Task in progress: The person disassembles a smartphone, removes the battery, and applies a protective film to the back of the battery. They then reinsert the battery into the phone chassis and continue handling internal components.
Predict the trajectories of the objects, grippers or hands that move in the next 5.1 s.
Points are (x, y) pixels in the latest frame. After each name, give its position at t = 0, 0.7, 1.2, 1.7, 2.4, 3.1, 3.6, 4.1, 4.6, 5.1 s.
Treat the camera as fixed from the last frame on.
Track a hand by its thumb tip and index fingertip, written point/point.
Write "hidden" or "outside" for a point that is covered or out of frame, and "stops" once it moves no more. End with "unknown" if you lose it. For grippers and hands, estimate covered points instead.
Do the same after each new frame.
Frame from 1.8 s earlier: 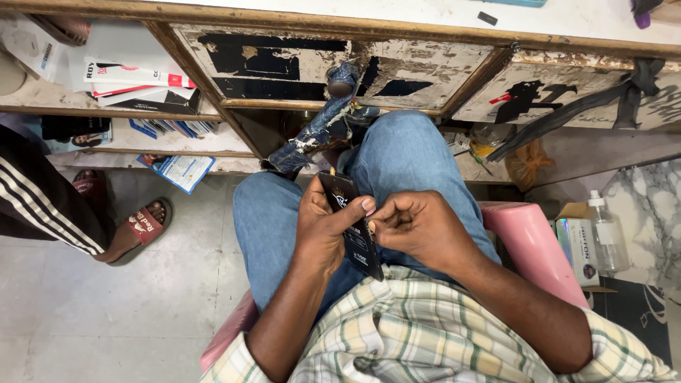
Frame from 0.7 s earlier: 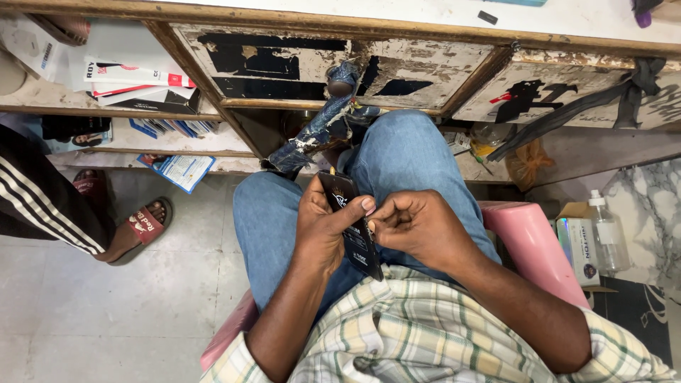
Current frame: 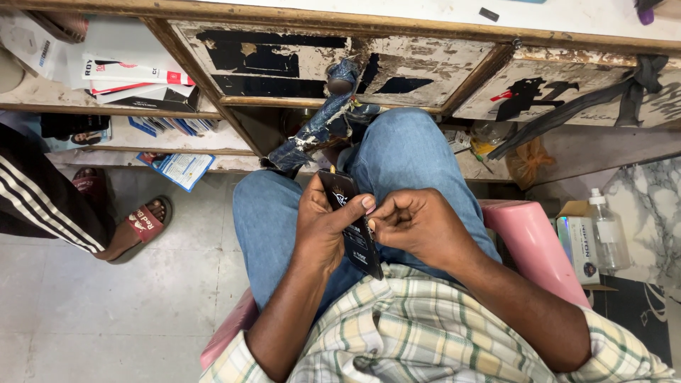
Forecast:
opened smartphone with exposed battery: (352, 224) (352, 224) (352, 223) (351, 223) (346, 221) (337, 213) (342, 202) (358, 182) (364, 176) (359, 180)
left hand: (369, 197)/(350, 180) (369, 196)/(350, 181) (369, 195)/(350, 179) (368, 193)/(350, 178) (365, 189)/(346, 177) (352, 177)/(330, 169) (328, 164)/(328, 161) (344, 174)/(344, 158) (355, 185)/(359, 174) (365, 187)/(340, 153)
right hand: (373, 229)/(375, 226) (374, 229)/(375, 226) (374, 228)/(375, 225) (374, 227)/(375, 224) (371, 218)/(368, 216) (355, 241)/(355, 217) (359, 228)/(361, 218) (375, 208)/(373, 195) (381, 202)/(380, 189) (377, 208)/(376, 191)

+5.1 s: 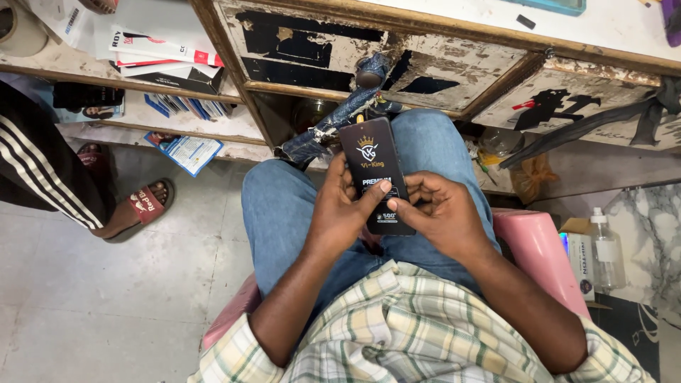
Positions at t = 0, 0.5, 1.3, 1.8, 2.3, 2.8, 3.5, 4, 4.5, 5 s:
opened smartphone with exposed battery: (377, 177) (377, 178) (381, 208) (393, 210) (396, 211) (393, 213) (413, 217) (429, 209) (431, 209) (439, 213)
left hand: (384, 184)/(360, 148) (381, 182)/(360, 149) (376, 207)/(397, 182) (398, 201)/(394, 173) (400, 202)/(400, 179) (387, 199)/(393, 177) (401, 213)/(395, 169) (406, 205)/(405, 169) (405, 204)/(408, 174) (411, 206)/(416, 177)
right hand: (393, 206)/(393, 189) (394, 204)/(393, 190) (414, 185)/(419, 152) (413, 194)/(403, 171) (415, 193)/(405, 173) (403, 201)/(399, 175) (405, 200)/(406, 168) (423, 188)/(432, 159) (425, 188)/(437, 158) (433, 189)/(439, 159)

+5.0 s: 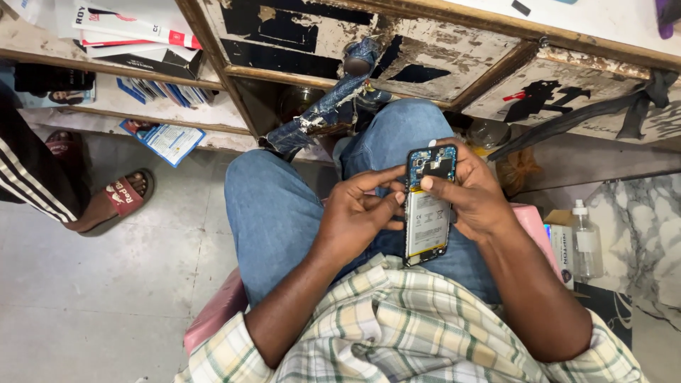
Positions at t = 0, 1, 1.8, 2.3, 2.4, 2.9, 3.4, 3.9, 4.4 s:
left hand: (401, 198)/(406, 169) (409, 210)/(409, 170) stops

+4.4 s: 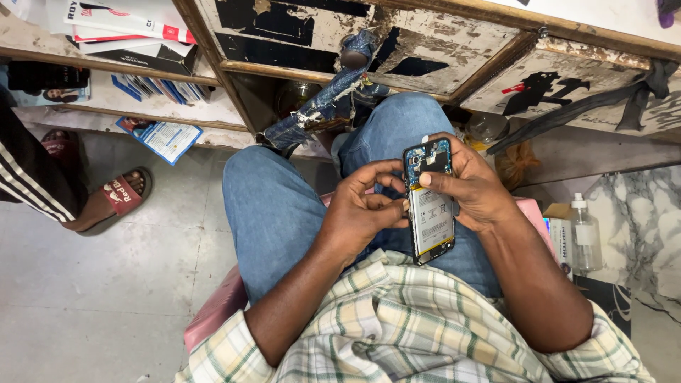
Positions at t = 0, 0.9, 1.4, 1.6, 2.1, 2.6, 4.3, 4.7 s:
opened smartphone with exposed battery: (430, 201) (433, 197) (422, 178) (416, 171) (410, 170) (415, 168) (338, 164) (340, 165)
left hand: (406, 206)/(405, 167) (407, 200)/(404, 156) (407, 207)/(405, 180) (402, 199)/(399, 160) (421, 221)/(402, 147) (393, 195)/(361, 113) (324, 147)/(347, 128) (325, 149)/(347, 130)
right hand: (424, 178)/(425, 146) (428, 170)/(432, 141) (426, 157)/(436, 117) (422, 160)/(443, 115) (417, 174)/(409, 150) (453, 165)/(405, 143) unknown

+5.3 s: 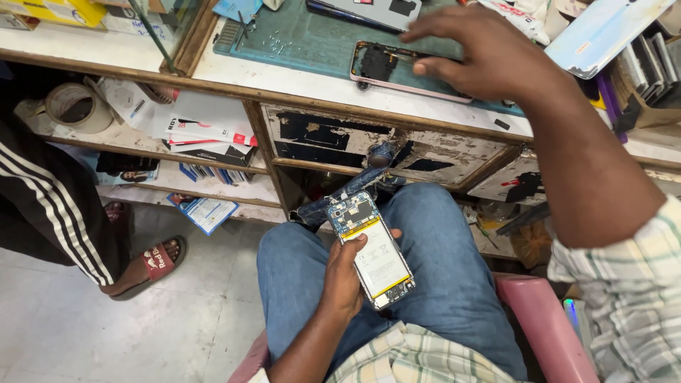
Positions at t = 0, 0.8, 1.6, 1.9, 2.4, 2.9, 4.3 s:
pink phone frame: (412, 72) (412, 72) (412, 72) (419, 72) (424, 69) (418, 182) (358, 252)
black motherboard cover plate: (377, 62) hidden (336, 36) (336, 45) stops
small black camera lens cover: (363, 81) (363, 81) (363, 81) (363, 81) (368, 74) (361, 172) (353, 205)
left hand: (362, 235)/(380, 222) (363, 236)/(381, 223) (364, 239)/(381, 225) (362, 239)/(383, 225) (356, 241)/(374, 209) (355, 238)/(369, 210) (305, 239)/(362, 212)

